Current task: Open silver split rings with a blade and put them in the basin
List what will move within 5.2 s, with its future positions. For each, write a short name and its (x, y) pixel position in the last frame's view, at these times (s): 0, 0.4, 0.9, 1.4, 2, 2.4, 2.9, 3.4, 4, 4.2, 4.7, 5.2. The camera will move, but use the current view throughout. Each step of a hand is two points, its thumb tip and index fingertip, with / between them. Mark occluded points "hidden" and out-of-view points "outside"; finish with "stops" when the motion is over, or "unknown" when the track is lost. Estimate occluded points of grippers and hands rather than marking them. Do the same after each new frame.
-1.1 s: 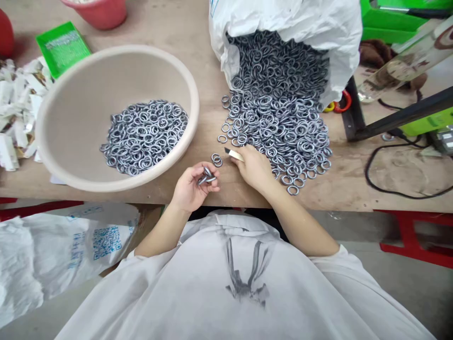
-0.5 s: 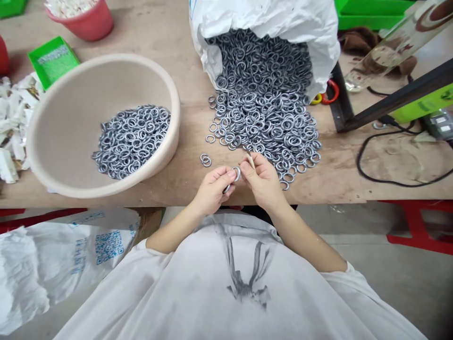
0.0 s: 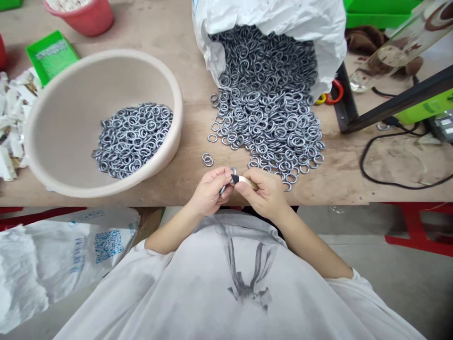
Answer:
small knife with white handle: (242, 179) (239, 167) (213, 158) (238, 166) (244, 178) (245, 161) (213, 157) (241, 167) (243, 178) (248, 158) (245, 169) (246, 166)
handful of silver rings: (225, 186) (225, 190) (185, 187) (221, 184) (226, 187) (230, 193) (185, 183) (223, 181) (229, 186) (235, 194) (213, 179) (213, 180)
silver split ring: (206, 158) (206, 158) (216, 163) (229, 170) (235, 171) (236, 189) hidden hidden hidden hidden hidden hidden
silver split ring: (209, 161) (209, 161) (209, 161) (209, 161) (209, 161) (209, 161) (217, 165) (227, 169) (236, 171) (241, 189) (217, 174) hidden
left hand: (237, 173)/(228, 182) (237, 185)/(228, 193) (190, 179)/(196, 175) (230, 168)/(225, 177) (240, 170)/(228, 179) (237, 182)/(226, 197) (190, 170)/(192, 167) (230, 166)/(227, 176) (241, 165)/(232, 178) (244, 177)/(234, 191) (220, 170)/(223, 173) (219, 173)/(221, 170)
right hand: (236, 184)/(242, 190) (237, 169)/(244, 180) (211, 162)/(213, 159) (226, 168)/(232, 178) (238, 181)/(247, 191) (241, 162)/(247, 177) (214, 158)/(219, 159) (229, 169)/(232, 172) (235, 181)/(242, 189) (244, 162)/(247, 174) (242, 175)/(245, 169) (247, 169)/(246, 168)

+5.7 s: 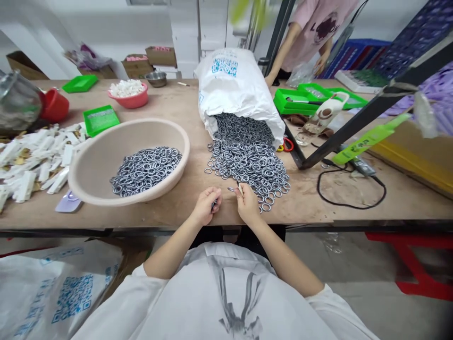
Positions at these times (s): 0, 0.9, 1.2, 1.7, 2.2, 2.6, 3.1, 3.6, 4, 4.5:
small knife with white handle: (237, 189) (235, 194) (230, 199) (232, 200) (231, 200) (234, 198) stops
handful of silver rings: (214, 203) (226, 203) (221, 201) (221, 202) (222, 203) (225, 205) stops
left hand: (221, 189)/(216, 198) (235, 200)/(229, 206) (234, 201)/(228, 205) (230, 197)/(228, 201) (232, 201)/(228, 205) (233, 201)/(229, 206) (231, 198)/(227, 204) (230, 196)/(226, 204) (231, 198)/(227, 205) (234, 202)/(231, 206)
right hand: (236, 189)/(234, 191) (232, 196)/(230, 199) (229, 202)/(228, 200) (225, 204)/(224, 195) (227, 205)/(226, 200) (228, 203)/(229, 201) (229, 198)/(230, 199) (233, 197)/(228, 198) (229, 202)/(226, 197) (229, 201)/(227, 203)

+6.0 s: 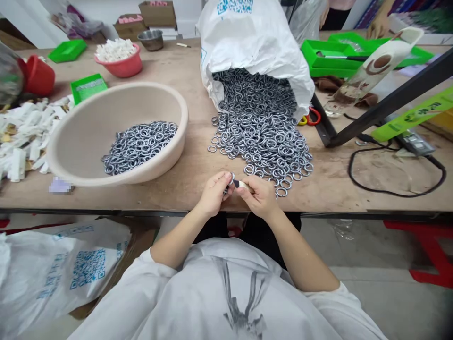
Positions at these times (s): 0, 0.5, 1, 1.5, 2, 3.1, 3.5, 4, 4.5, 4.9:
small knife with white handle: (241, 184) (244, 173) (238, 189) (255, 174) (249, 175) (244, 175) (245, 174) (244, 175) (247, 177) (245, 178)
handful of silver rings: (229, 185) (233, 195) (229, 191) (230, 190) (175, 175) (110, 98) (149, 132) hidden hidden hidden
left hand: (233, 173)/(231, 185) (237, 182)/(232, 195) (235, 179)/(229, 189) (234, 180)/(233, 191) (174, 155)/(180, 164) (106, 83)/(120, 102) (158, 127)/(152, 133) (174, 130)/(172, 128) (235, 158)/(230, 139) (230, 160)/(233, 154)
right hand: (237, 188)/(240, 192) (242, 178)/(243, 187) (233, 192)/(239, 197) (245, 174)/(251, 178) (248, 178)/(250, 177) (244, 178)/(245, 175) (244, 178)/(245, 176) (243, 178)/(246, 176) (246, 180)/(247, 179) (244, 181)/(244, 181)

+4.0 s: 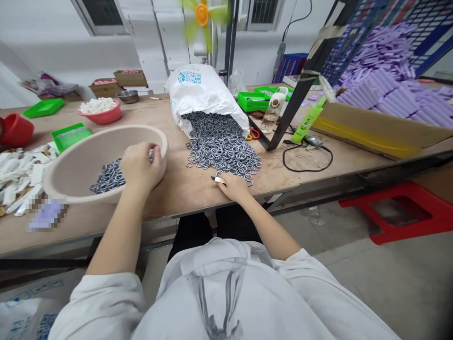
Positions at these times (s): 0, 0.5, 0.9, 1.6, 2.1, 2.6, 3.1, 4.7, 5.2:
small knife with white handle: (218, 179) (221, 180) (219, 181) (218, 181) (218, 181) (219, 180) (220, 177) (258, 149) (227, 140)
left hand: (160, 151)/(158, 151) (209, 169)/(203, 156) (206, 171)/(207, 166) (202, 167)/(202, 167) (202, 167)/(203, 168) (199, 167)/(201, 167) (198, 166)/(199, 167) (204, 167)/(205, 167) (216, 177)/(218, 176)
right hand: (218, 182)/(220, 181) (220, 182)/(221, 182) (219, 183)/(219, 184) (219, 184)/(219, 184) (219, 183)/(219, 184) (220, 182)/(220, 183) (220, 180)/(220, 182) (252, 146)/(251, 152) (226, 136)/(224, 143)

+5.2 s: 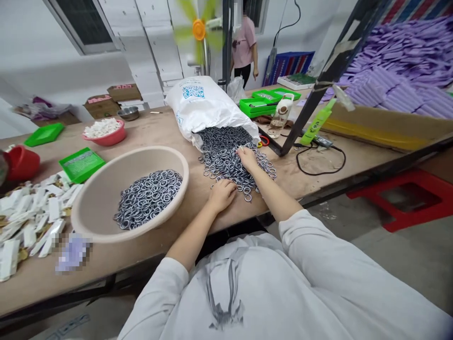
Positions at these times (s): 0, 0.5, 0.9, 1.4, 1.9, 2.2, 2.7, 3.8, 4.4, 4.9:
small knife with white handle: (239, 151) (273, 173) (269, 170) (270, 173) (244, 190) (245, 186) (242, 200) (234, 192) (236, 202) (233, 188)
handful of silver rings: hidden hidden hidden hidden (238, 191) (235, 196) (237, 198) (226, 195) (229, 202) (239, 211)
left hand: (236, 190)/(237, 190) (231, 185)/(233, 184) (232, 186)/(230, 187) (235, 192)/(232, 192) (242, 188)/(242, 195) (236, 188)/(237, 201) (238, 191)/(239, 201) (231, 193)/(231, 197) (228, 196)/(230, 211) (237, 204)/(236, 221)
right hand: (239, 147)/(236, 154) (272, 168)/(263, 173) (267, 169)/(256, 171) (269, 172)/(259, 173) (238, 195)/(235, 191) (243, 191)/(238, 193) (242, 204)/(243, 206) (227, 193)/(223, 198) (236, 203)/(236, 209) (229, 191)/(231, 196)

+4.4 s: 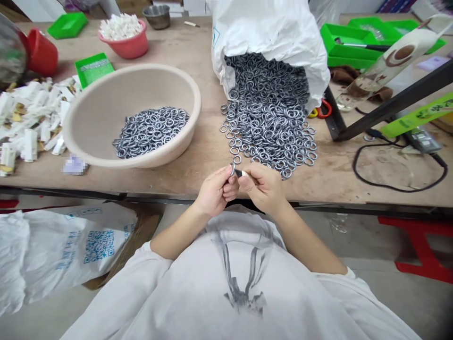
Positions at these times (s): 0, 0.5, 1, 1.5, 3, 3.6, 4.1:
small knife with white handle: (242, 174) (247, 156) (235, 158) (242, 160) (242, 172) (262, 147) (243, 152)
handful of silver rings: (232, 171) (240, 186) (211, 177) (217, 169) (233, 179) (234, 174) (211, 173)
left hand: (235, 163)/(229, 182) (241, 177)/(231, 195) (218, 168)/(218, 169) (227, 167)/(227, 162) (241, 159)/(234, 177) (242, 158)/(234, 176) (213, 164)/(217, 160)
right hand: (240, 176)/(238, 181) (239, 158)/(240, 165) (234, 162)/(231, 154) (239, 164)/(240, 159) (238, 175)/(247, 185) (255, 148)/(254, 164) (238, 154)/(241, 159)

